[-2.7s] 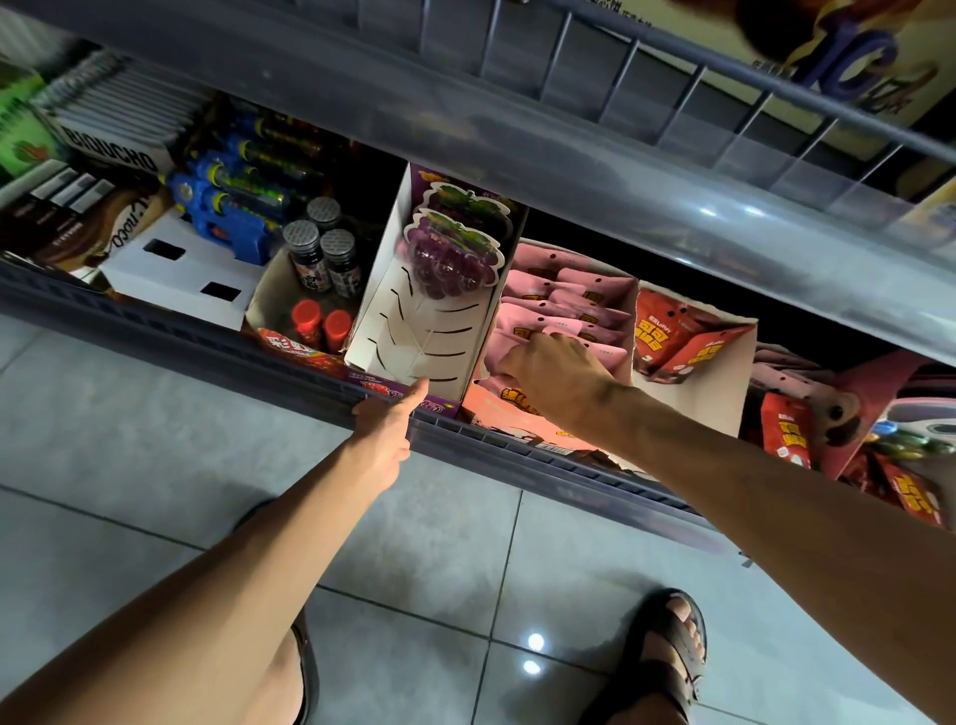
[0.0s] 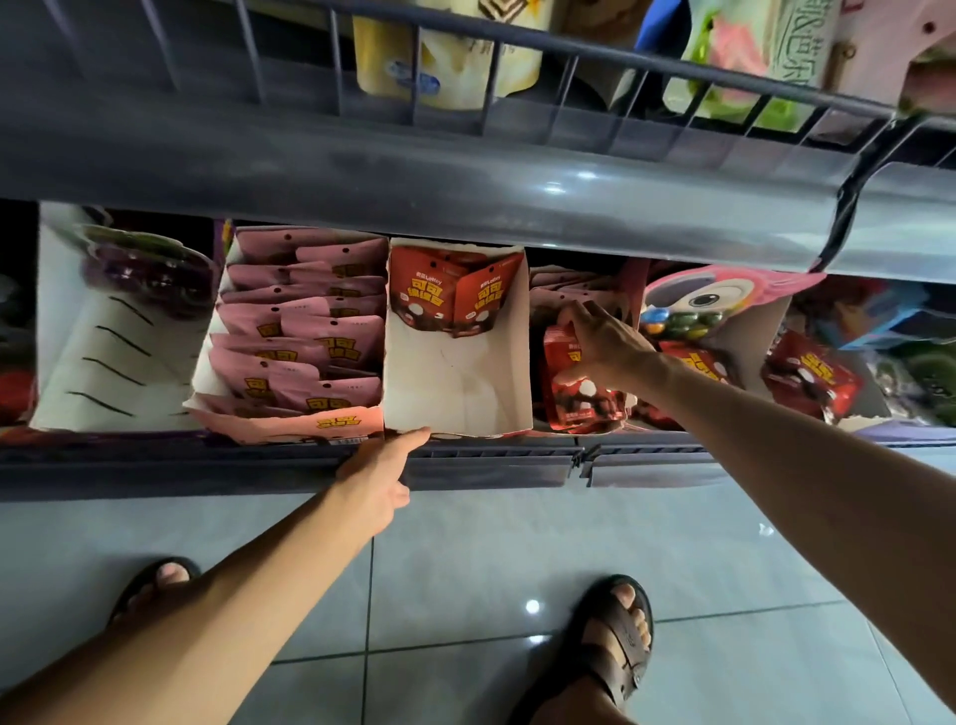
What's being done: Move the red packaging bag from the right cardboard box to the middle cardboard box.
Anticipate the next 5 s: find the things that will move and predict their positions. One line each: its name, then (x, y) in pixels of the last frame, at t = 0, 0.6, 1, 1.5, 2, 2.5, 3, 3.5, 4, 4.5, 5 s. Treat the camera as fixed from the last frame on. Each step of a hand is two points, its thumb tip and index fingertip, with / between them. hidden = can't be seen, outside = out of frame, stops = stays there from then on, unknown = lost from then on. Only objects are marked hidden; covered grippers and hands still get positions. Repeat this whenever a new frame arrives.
red snack pouch: (575, 381) (575, 381) (576, 393) (556, 381) (428, 350) (419, 314) stops
red snack pouch: hidden hidden hidden hidden hidden hidden hidden (566, 371) (570, 356) (517, 374) (467, 373)
left hand: (433, 430)/(423, 436) (432, 429)/(415, 434) (436, 427)/(414, 431) (424, 442)/(407, 431) (421, 415)/(399, 442) (423, 423)/(409, 447) (426, 425)/(418, 441) (429, 434)/(427, 437) (420, 445)/(421, 433) (435, 434)/(424, 430) (435, 429)/(424, 436)
right hand: (559, 386)/(563, 315) (561, 381)/(575, 318) (562, 375)/(581, 346) (572, 351)/(587, 333) (444, 327)/(434, 312) (439, 280)/(441, 303) (463, 291)/(462, 278) (548, 425)/(583, 363) (585, 369)/(584, 365) (558, 340)/(520, 325) (495, 357)/(488, 349)

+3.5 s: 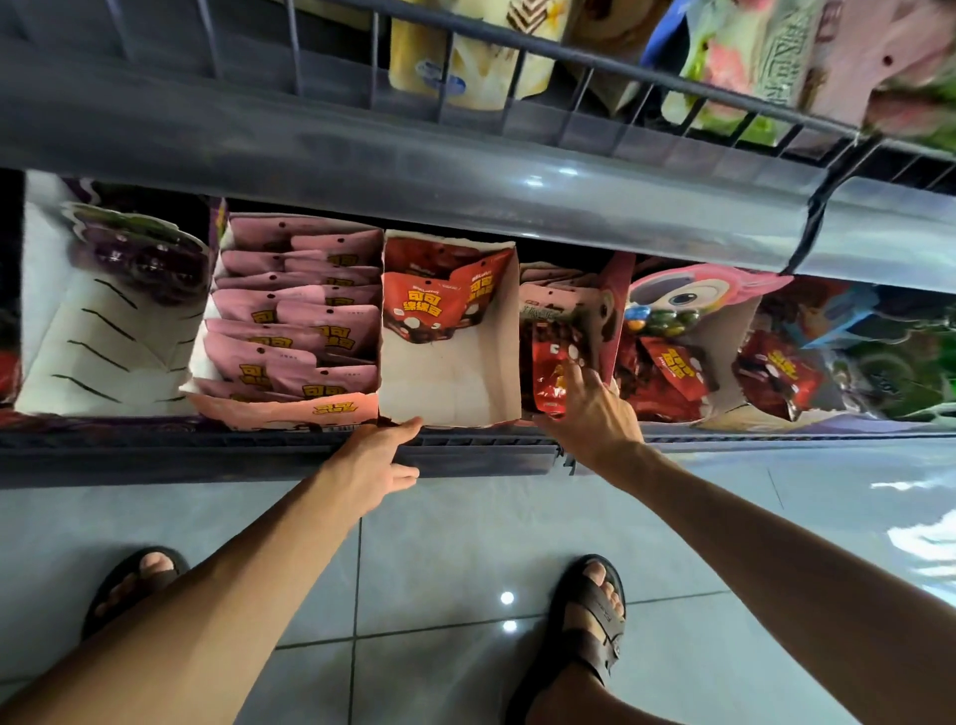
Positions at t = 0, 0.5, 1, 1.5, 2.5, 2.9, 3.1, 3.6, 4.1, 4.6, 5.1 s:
red snack pouch: (554, 363) (558, 348) (513, 362) (456, 362) (445, 311) (468, 316) stops
red snack pouch: hidden hidden hidden hidden hidden (545, 373) (545, 373) (545, 373) (551, 363) (445, 362) (425, 365)
right hand: (536, 415)/(570, 356) (573, 361)/(571, 357) (553, 331)/(515, 316) (487, 348)/(480, 341) (478, 285)/(475, 300) (494, 294)/(505, 277) (546, 334)/(553, 329) (534, 382)/(551, 348) (589, 354)/(565, 313) (490, 330)/(487, 341) (453, 352)/(451, 330)

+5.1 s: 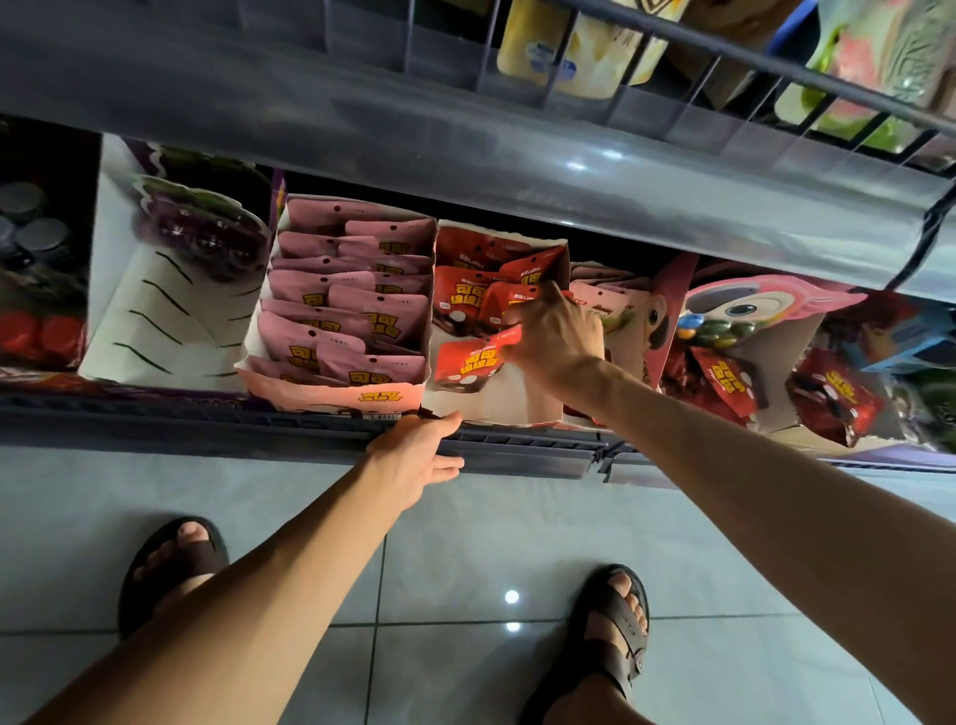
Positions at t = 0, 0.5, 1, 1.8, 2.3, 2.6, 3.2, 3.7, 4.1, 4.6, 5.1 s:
red snack pouch: (474, 360) (460, 314) (459, 319) (468, 319) stops
red snack pouch: hidden hidden hidden (585, 366) (588, 366) (563, 374) (509, 375) (509, 369) (513, 376) (511, 335) (512, 335)
right hand: (499, 349)/(498, 327) (476, 280)/(470, 280) (467, 286)/(464, 272) (578, 391)/(596, 370) (625, 354)/(616, 352) (593, 343)/(584, 352) (526, 358)/(519, 341) (517, 357)/(517, 334) (529, 358)/(525, 340) (525, 319)/(527, 314) (528, 318)/(533, 305)

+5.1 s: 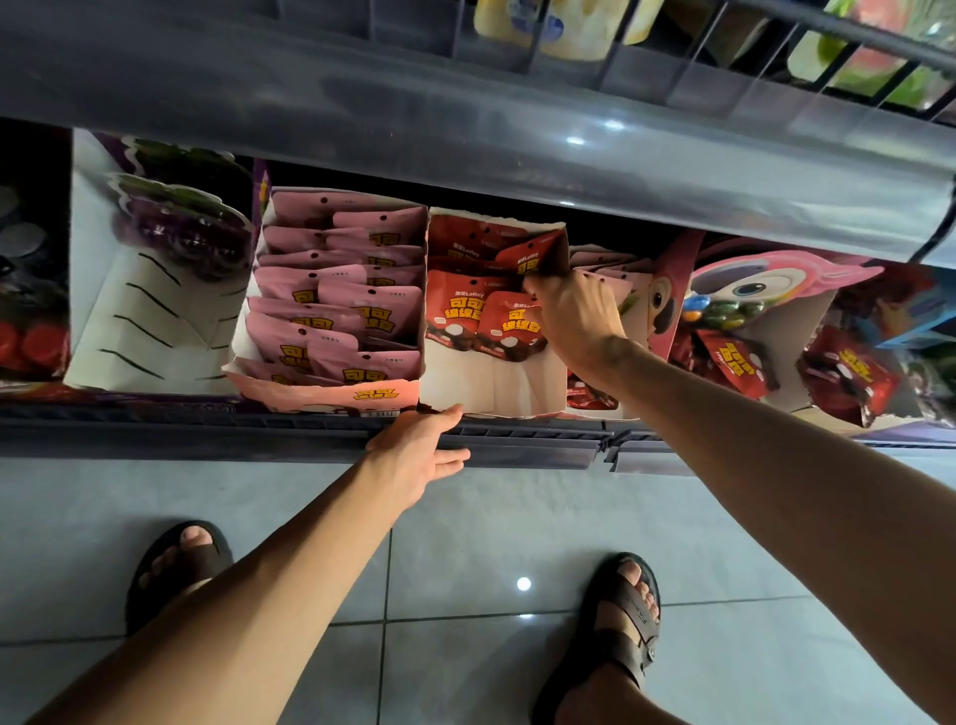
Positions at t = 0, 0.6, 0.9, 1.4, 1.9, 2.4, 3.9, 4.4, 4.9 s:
red snack pouch: hidden (584, 370) (584, 370) (583, 368) (605, 366) (507, 334) (464, 335) stops
right hand: (527, 306)/(531, 293) (587, 375)/(604, 365) (566, 357)/(596, 351) (621, 340)/(618, 340) (652, 354)/(645, 330) (564, 324)/(548, 318) (502, 328)/(523, 302) (723, 374)/(748, 337) (743, 354)/(722, 306)

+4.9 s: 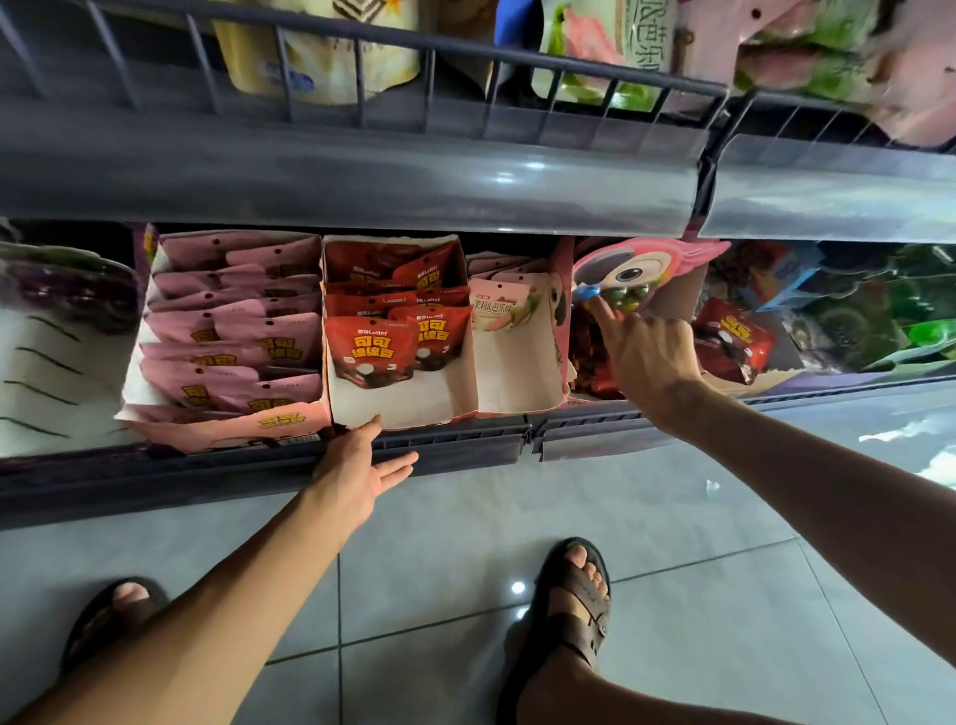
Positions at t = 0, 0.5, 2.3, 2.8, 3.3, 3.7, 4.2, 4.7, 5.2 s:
red snack pouch: (606, 347) (451, 370) (429, 365) stops
red snack pouch: hidden hidden (609, 349) (609, 349) (610, 344) (606, 349) (586, 360) (368, 378) (363, 378)
right hand: (621, 332)/(597, 292) (482, 321)/(485, 339) (467, 367)/(479, 323) (603, 347)/(652, 363) (617, 347)/(659, 362) (626, 363)/(642, 361) (635, 336)/(628, 321) (386, 360)/(377, 333) (377, 362)/(361, 347)

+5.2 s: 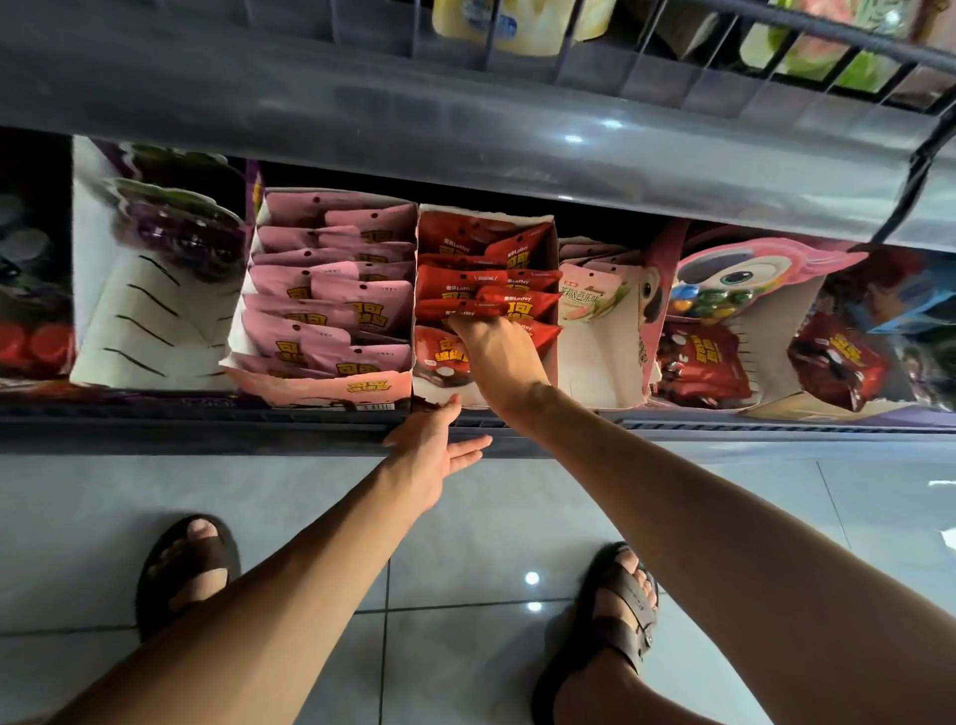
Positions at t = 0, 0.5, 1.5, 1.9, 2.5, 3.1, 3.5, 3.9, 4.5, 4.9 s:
red snack pouch: (701, 356) (701, 356) (701, 352) (718, 347) (515, 346) (512, 369) stops
red snack pouch: hidden hidden hidden hidden (711, 367) (711, 367) (711, 367) (700, 365) (706, 355) (649, 371)
right hand: (462, 340)/(447, 322) (611, 326)/(609, 311) (722, 347)/(736, 352) (769, 353)/(768, 357) (569, 323)/(562, 326) (539, 347)/(545, 339) (612, 337)/(619, 343) (708, 378)/(747, 388) (742, 361)/(743, 369) (705, 343)/(703, 348)

